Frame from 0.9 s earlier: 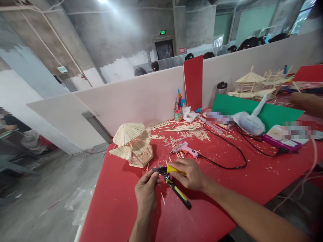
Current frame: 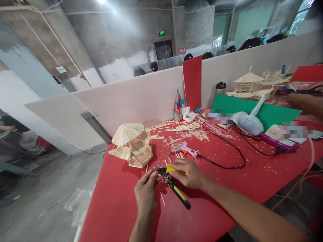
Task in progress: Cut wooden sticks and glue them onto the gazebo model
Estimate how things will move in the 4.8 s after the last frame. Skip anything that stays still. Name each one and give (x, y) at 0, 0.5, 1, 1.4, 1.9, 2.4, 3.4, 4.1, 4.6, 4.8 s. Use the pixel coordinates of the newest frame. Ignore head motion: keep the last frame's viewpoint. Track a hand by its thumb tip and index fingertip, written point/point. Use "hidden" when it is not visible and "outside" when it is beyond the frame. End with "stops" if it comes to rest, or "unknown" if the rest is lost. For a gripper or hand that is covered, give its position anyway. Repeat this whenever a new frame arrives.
yellow utility knife: (175, 171) (175, 170) (174, 169) (174, 169) (175, 170) (175, 170) (175, 170) (175, 169) (177, 161) (180, 159)
right hand: (171, 172)/(166, 168) (171, 173)/(167, 166) (170, 173)/(166, 165) (171, 172)/(166, 164) (171, 172)/(166, 166) (171, 172)/(166, 165) (171, 172)/(166, 166) (171, 172)/(167, 164) (174, 163)/(170, 155) (178, 161)/(174, 153)

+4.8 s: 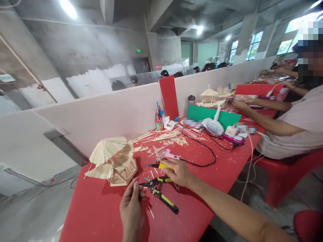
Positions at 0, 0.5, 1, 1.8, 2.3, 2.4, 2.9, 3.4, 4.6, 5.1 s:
yellow utility knife: (166, 167) (192, 178) (191, 179) (195, 179) stops
short wooden stick: (136, 181) (139, 184) (140, 185) (137, 185) (137, 184) (137, 184) (137, 184) (130, 184) (115, 174) (114, 174)
left hand: (140, 182)/(138, 179) (141, 182)/(141, 184) (142, 183)/(141, 183) (133, 182)/(139, 187) (140, 184)/(137, 183) (139, 184)/(137, 183) (139, 185)/(137, 185) (130, 185)/(131, 185) (118, 175)/(118, 176) (117, 176)/(117, 175)
right hand: (164, 169)/(159, 162) (189, 179)/(187, 172) (186, 175)/(183, 168) (141, 181)/(139, 184) (142, 182)/(139, 185) (142, 183)/(139, 185) (141, 184)/(139, 186) (134, 186)/(131, 186) (117, 176)/(118, 180) (118, 176)/(116, 178)

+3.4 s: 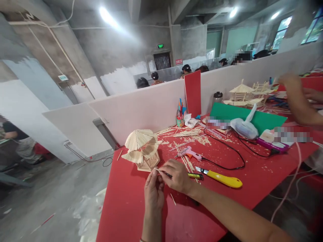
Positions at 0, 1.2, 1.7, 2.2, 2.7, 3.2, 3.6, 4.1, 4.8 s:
short wooden stick: (156, 169) (143, 159) (143, 158) (142, 159) (142, 159) (142, 158) (142, 158) (142, 160) (170, 162)
left hand: (157, 170)/(156, 170) (145, 160)/(145, 161) (144, 161)/(144, 160) (143, 162)/(144, 163) (142, 162)/(143, 167) (142, 162)/(144, 167) (142, 161)/(145, 166) (143, 162)/(144, 165) (172, 164)/(169, 164)
right hand: (161, 171)/(158, 171) (146, 161)/(146, 164) (146, 161)/(144, 162) (146, 160)/(145, 163) (146, 161)/(143, 163) (146, 161)/(144, 163) (146, 161)/(143, 163) (146, 162)/(143, 162) (168, 158)/(167, 164)

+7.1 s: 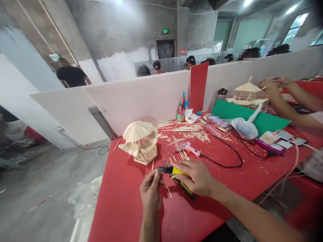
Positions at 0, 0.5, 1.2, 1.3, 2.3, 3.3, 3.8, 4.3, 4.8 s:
right hand: (176, 177)/(170, 166) (176, 178)/(169, 166) (182, 168)/(176, 159) (178, 175)/(171, 165) (176, 179)/(170, 169) (180, 170)/(175, 161) (173, 177)/(168, 167) (173, 178)/(168, 169) (175, 176)/(170, 166)

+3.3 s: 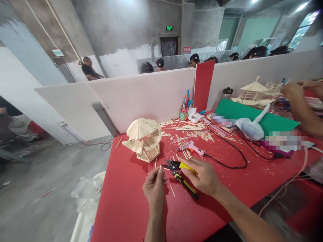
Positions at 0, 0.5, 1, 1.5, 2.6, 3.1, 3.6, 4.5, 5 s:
yellow utility knife: (187, 168) (181, 174) (181, 174) (183, 171) (223, 177) (227, 180) stops
short wooden stick: (161, 167) (161, 171) (161, 172) (161, 170) (156, 164) (153, 158) (145, 151) (143, 148) (142, 149)
left hand: (163, 167)/(161, 167) (164, 169)/(162, 168) (164, 170)/(162, 169) (163, 170)/(164, 168) (159, 168)/(157, 167) (153, 159)/(152, 159) unknown
right hand: (184, 168)/(179, 159) (177, 175)/(172, 165) (177, 175)/(172, 166) (179, 174)/(174, 163) (220, 177)/(218, 172) (172, 163)/(169, 163) (149, 156)/(147, 154) (146, 151)/(144, 149) (145, 152)/(144, 149)

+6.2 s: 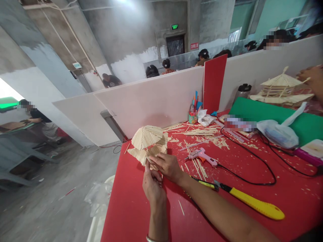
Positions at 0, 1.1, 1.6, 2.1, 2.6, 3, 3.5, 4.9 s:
yellow utility knife: (249, 201) (249, 201) (249, 201) (249, 201) (249, 201) (249, 201) (249, 201) (199, 181)
short wooden stick: (147, 159) (147, 158) (147, 158) (147, 159) (146, 160) (158, 165) (168, 166) (172, 175)
left hand: (149, 165)/(150, 160) (148, 164)/(149, 159) (149, 164)/(149, 160) (147, 164)/(148, 159) (148, 164)/(153, 168) (161, 168)/(161, 170) (172, 171)/(168, 166) (175, 176)/(175, 175)
right hand: (151, 163)/(149, 158) (151, 163)/(149, 157) (150, 165)/(147, 159) (153, 164)/(147, 158) (150, 166)/(146, 161) (165, 172)/(158, 166) (216, 189)/(213, 179) (195, 180)/(188, 168)

